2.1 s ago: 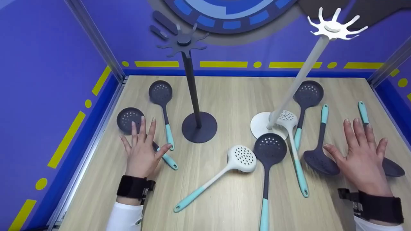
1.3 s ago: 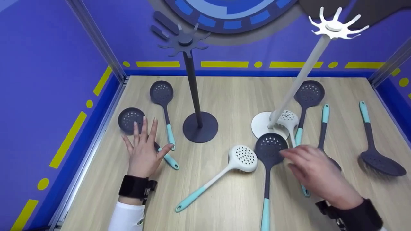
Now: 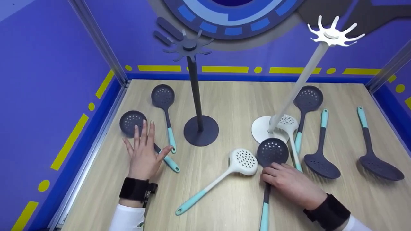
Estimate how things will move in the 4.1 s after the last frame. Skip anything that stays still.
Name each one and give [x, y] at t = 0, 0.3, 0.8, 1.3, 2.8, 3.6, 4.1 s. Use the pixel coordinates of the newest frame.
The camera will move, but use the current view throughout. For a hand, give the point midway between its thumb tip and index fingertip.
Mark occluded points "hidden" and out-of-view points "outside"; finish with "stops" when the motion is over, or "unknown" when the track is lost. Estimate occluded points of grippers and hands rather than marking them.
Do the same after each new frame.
dark skimmer with teal handle: [268, 186] [266, 184] [266, 173] [270, 144] [240, 94] [227, 95] [224, 96]
left hand: [165, 138] [164, 138] [165, 138] [165, 137] [202, 107] stops
right hand: [268, 182] [270, 182] [272, 172] [275, 148] [245, 109] [233, 109] [231, 110]

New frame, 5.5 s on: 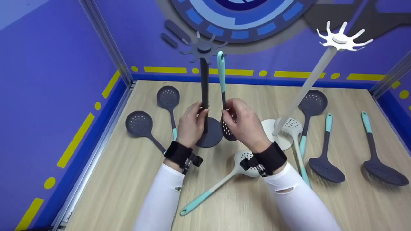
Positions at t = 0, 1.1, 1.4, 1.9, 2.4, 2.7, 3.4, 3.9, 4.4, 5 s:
dark skimmer with teal handle: [223, 98] [220, 98] [220, 98] [219, 98] stops
right hand: [226, 111] [222, 113] [222, 113] [222, 115] [223, 115] [227, 117] [248, 121] [280, 128] [326, 133] [337, 139]

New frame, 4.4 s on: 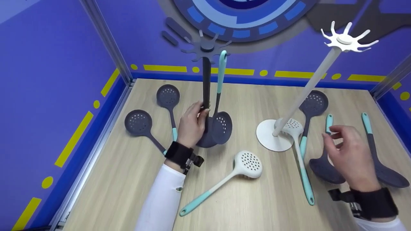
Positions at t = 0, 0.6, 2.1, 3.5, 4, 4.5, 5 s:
dark skimmer with teal handle: [326, 144] [326, 144] [326, 145] [340, 130] [353, 130] [354, 130] [339, 133]
right hand: [328, 135] [338, 140] [326, 151] [339, 137] [347, 137] [343, 139] [329, 141]

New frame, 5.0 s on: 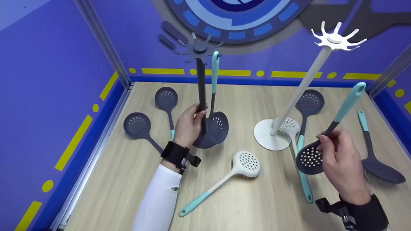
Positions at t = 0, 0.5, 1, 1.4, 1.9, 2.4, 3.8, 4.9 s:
dark skimmer with teal handle: [330, 130] [320, 126] [303, 125] [300, 127] [293, 129] [288, 126] [248, 103] [235, 104]
right hand: [324, 138] [315, 136] [299, 134] [295, 136] [292, 137] [285, 135] [249, 116] [237, 116]

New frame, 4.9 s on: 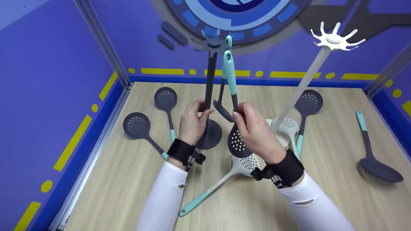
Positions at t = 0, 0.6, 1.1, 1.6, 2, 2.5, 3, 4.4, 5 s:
dark skimmer with teal handle: [235, 104] [230, 104] [226, 103] [223, 102] [224, 102] [222, 98] stops
right hand: [236, 116] [230, 115] [226, 115] [224, 116] [228, 116] [240, 122] [254, 138] [262, 148] [262, 147]

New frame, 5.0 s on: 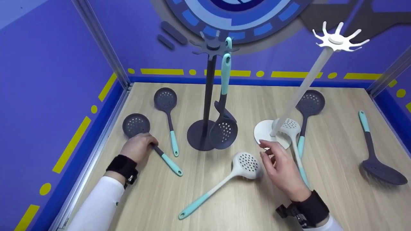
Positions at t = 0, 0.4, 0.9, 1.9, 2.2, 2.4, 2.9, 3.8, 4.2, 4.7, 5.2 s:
dark skimmer with teal handle: [153, 146] [154, 146] [154, 133] [157, 114] [157, 115] [156, 115] [158, 115] [156, 114] [157, 114] [158, 115] [163, 115]
left hand: [158, 147] [160, 147] [160, 135] [163, 116] [164, 118] [163, 118] [164, 119] [162, 119] [163, 119] [164, 119] [169, 119]
right hand: [262, 149] [258, 148] [241, 140] [209, 115] [211, 106] [210, 103] [210, 101] [210, 98] [212, 97] [211, 99] [213, 101]

